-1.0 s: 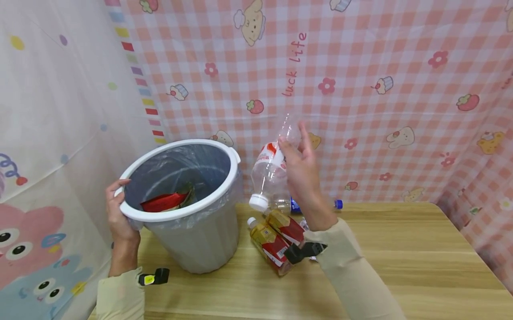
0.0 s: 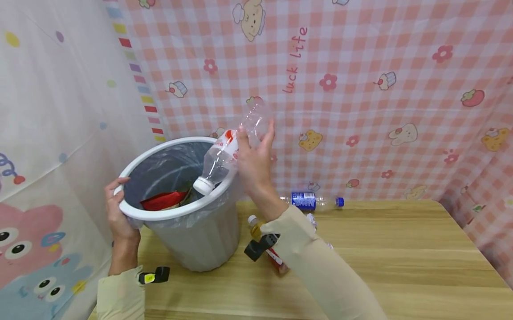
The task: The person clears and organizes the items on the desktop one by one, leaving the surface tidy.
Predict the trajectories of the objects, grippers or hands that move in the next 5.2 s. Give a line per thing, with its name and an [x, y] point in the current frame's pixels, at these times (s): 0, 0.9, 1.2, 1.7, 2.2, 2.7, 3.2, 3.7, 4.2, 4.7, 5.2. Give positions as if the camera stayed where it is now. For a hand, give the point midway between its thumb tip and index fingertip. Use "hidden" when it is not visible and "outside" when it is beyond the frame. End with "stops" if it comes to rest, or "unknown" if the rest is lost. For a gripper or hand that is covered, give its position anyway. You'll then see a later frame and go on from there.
clear plastic bottle with red and white label: [230, 146] [211, 151] [210, 151] [206, 154] [203, 157] [201, 159] [197, 195] hidden hidden hidden hidden
right hand: [257, 123] [220, 126] [214, 129] [207, 133] [207, 137] [205, 141] [206, 140] [205, 140] [207, 142] [241, 149] [261, 165]

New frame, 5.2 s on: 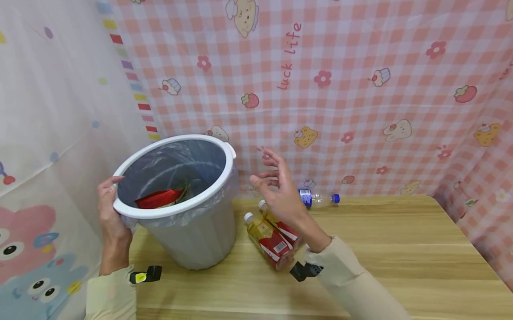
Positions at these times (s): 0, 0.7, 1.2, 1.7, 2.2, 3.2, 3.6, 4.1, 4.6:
right hand: [256, 163] [287, 183] [307, 201] [318, 220] [317, 229] [317, 238] stops

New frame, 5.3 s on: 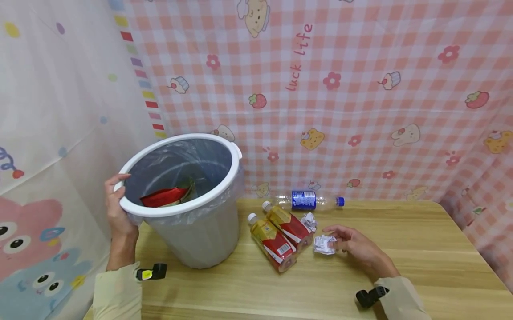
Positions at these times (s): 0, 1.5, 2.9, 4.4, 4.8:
crumpled white paper ball: [325, 244] [312, 225] [284, 194] [246, 171] [231, 168]
right hand: [322, 234] [309, 215] [284, 185] [247, 163] [235, 161]

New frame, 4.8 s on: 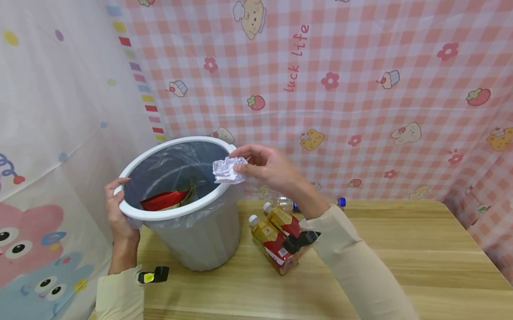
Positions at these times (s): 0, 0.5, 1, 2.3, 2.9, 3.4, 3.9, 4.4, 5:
crumpled white paper ball: [229, 170] [214, 163] [199, 164] [201, 167] [201, 166] hidden hidden hidden hidden
right hand: [233, 163] [218, 157] [205, 158] [207, 160] [209, 158] [208, 157] [209, 159] [228, 161] [249, 169]

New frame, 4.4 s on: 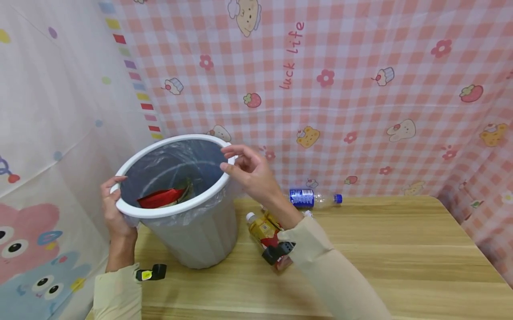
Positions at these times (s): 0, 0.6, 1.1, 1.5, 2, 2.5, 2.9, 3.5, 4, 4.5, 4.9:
right hand: [224, 159] [246, 166] [267, 176] [279, 186] [292, 205] [297, 214] [294, 218] [291, 221] stops

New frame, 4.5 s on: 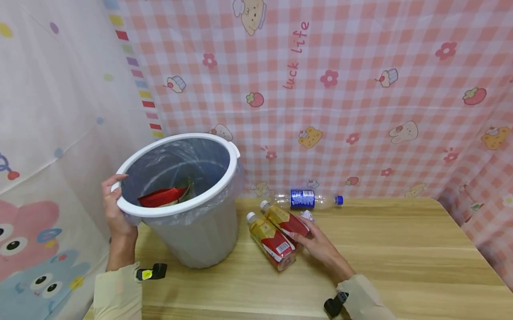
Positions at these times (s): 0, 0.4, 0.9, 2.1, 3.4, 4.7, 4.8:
tea bottle with red and yellow label: [286, 222] [287, 223] [287, 222] [288, 219] [286, 215] [281, 213] [280, 213]
right hand: [290, 221] [291, 221] [291, 221] [294, 218] [294, 215] [294, 210] [294, 210]

